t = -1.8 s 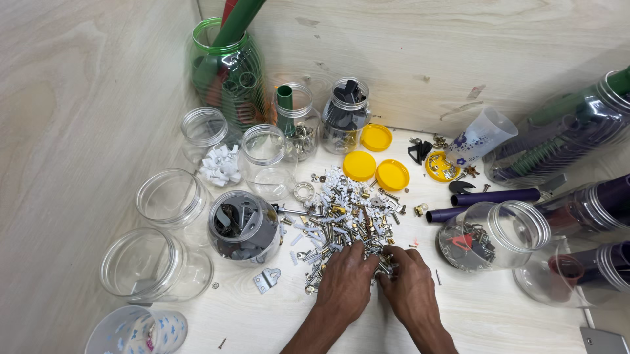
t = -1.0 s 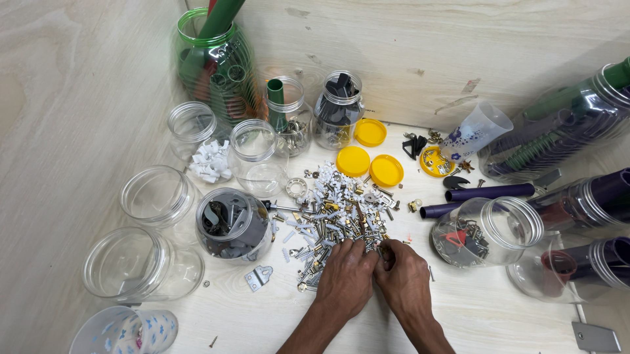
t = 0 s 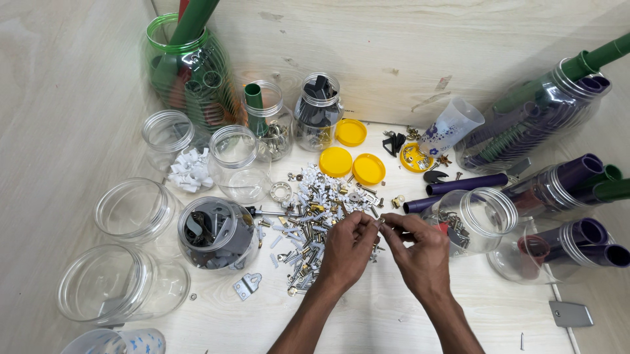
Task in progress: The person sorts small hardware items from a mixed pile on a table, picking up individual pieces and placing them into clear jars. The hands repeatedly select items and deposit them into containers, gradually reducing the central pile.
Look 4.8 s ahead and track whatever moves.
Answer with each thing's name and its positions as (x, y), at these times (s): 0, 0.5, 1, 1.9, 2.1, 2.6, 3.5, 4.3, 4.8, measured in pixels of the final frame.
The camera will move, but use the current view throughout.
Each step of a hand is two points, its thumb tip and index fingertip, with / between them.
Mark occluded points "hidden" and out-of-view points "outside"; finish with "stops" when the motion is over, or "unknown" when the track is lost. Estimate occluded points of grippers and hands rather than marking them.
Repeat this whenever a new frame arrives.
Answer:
left hand: (376, 224)/(376, 231) (434, 218)/(427, 219) (368, 248)/(356, 234) (297, 283)/(292, 249) (298, 280)/(292, 247) (299, 276)/(298, 246) (303, 274)/(298, 249) (314, 276)/(301, 252) (312, 276)/(301, 250)
right hand: (382, 228)/(384, 216) (481, 190)/(490, 179) (466, 200)/(466, 192) (344, 279)/(357, 234) (366, 233)/(371, 214) (375, 211)/(377, 209) (390, 198)/(393, 183) (485, 202)/(491, 195) (419, 191)/(421, 182)

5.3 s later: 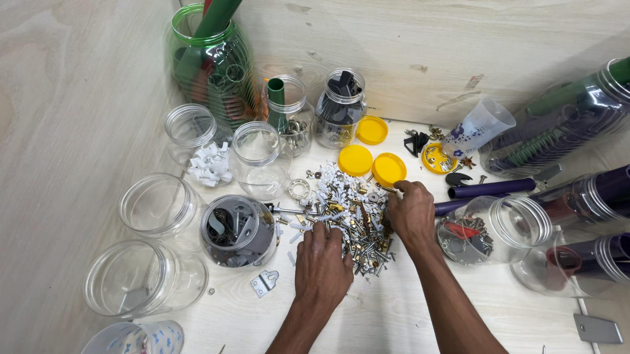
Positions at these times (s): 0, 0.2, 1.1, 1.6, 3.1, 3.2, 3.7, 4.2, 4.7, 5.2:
yellow jar lid: (389, 169) (396, 158) stops
small metal screw: hidden hidden hidden hidden hidden hidden hidden (451, 189) (534, 219) hidden
left hand: (347, 260)/(335, 241) (347, 256)/(336, 238) (360, 252)/(348, 230) (383, 206)/(379, 187) (383, 204)/(382, 200) (380, 201)/(382, 198) (391, 189)/(395, 183) (451, 187)/(445, 178) (455, 219)/(454, 217) (373, 235)/(360, 226)
right hand: (392, 196)/(397, 186) (391, 196)/(394, 192) (516, 216)/(521, 205) (480, 193)/(487, 187) (436, 203)/(439, 196) (436, 204)/(439, 197) (433, 206)/(437, 198) (454, 199)/(457, 188) (542, 223)/(553, 219) (404, 221)/(414, 206)

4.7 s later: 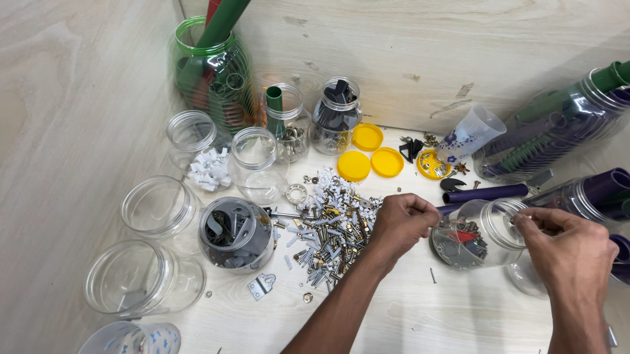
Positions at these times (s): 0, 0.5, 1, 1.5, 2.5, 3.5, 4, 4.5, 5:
pile of mixed screws and white plastic hardware: (337, 225) (336, 220) (334, 222) (338, 218) (342, 214) (342, 214) (343, 215) (345, 218) (349, 218)
left hand: (438, 219)/(437, 217) (361, 237)/(348, 229) (322, 283)/(301, 250) (325, 264)/(318, 248) (344, 262)/(341, 241) (344, 255)/(345, 243) (339, 249)/(336, 236) (355, 250)/(344, 234) (364, 242)/(350, 222)
right hand: (522, 221)/(532, 216) (390, 222)/(399, 208) (344, 285)/(360, 229) (350, 262)/(355, 237) (355, 256)/(361, 234) (351, 259)/(358, 245) (354, 249)/(362, 236) (385, 217)/(388, 212) (506, 205)/(516, 201)

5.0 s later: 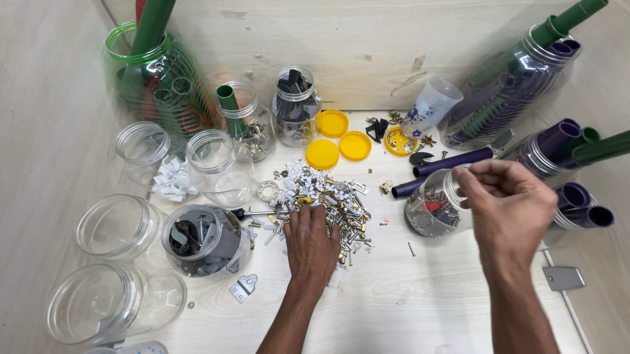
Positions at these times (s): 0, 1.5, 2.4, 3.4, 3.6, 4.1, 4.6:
silver bolt: hidden hidden hidden (412, 173) (431, 168) hidden hidden
left hand: (337, 228)/(321, 210) (326, 225)/(317, 209) (316, 216)/(321, 211) (396, 167)/(395, 159) (414, 176)/(415, 171) (388, 192)/(387, 195) (339, 245)/(323, 223)
right hand: (462, 172)/(471, 168) (349, 206)/(358, 210) (422, 174)/(426, 166) (414, 184)/(417, 166) (429, 174)/(430, 161) (491, 173)/(495, 156) (399, 191)/(396, 182)

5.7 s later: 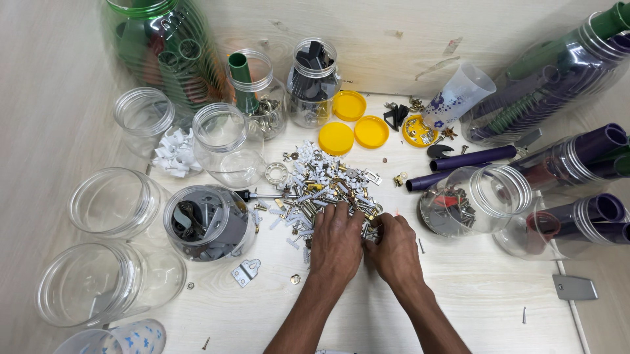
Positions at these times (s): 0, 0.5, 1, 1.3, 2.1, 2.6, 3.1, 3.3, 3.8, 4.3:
left hand: (353, 229)/(357, 220) (354, 229)/(355, 217) (351, 218)/(354, 214) (331, 208)/(336, 201) (301, 217)/(301, 199) (300, 215)/(300, 201) (296, 213)/(294, 202) (292, 215)/(295, 201) (298, 211)/(299, 201) (352, 184)/(350, 182)
right hand: (366, 244)/(377, 224) (366, 232)/(368, 218) (358, 220)/(358, 208) (356, 218)/(359, 201) (308, 215)/(310, 201) (314, 209)/(312, 201) (327, 198)/(328, 191) (341, 188)/(344, 184) (360, 186)/(361, 179) (411, 173)/(412, 166)

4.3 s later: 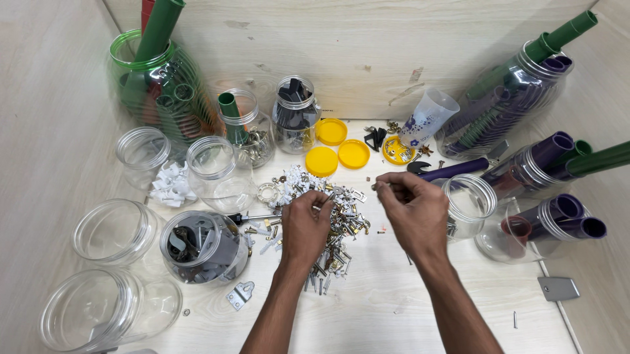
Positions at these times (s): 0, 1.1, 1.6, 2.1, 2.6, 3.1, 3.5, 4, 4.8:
small metal screw: (375, 185) (485, 181) hidden hidden hidden hidden hidden hidden hidden
left hand: (331, 203)/(329, 202) (480, 179)/(479, 171) (495, 190)/(487, 178) (478, 206)/(462, 174) (407, 205)/(400, 194) (317, 236)/(305, 217) (294, 248)/(297, 230) (303, 245)/(305, 234) (329, 224)/(326, 213)
right hand: (380, 188)/(382, 182) (494, 181)/(488, 175) (535, 180)/(532, 180) (506, 183)/(507, 176) (399, 185)/(396, 177) (324, 237)/(326, 218) (321, 247)/(320, 226) (336, 234)/(332, 226) (350, 212)/(346, 204)

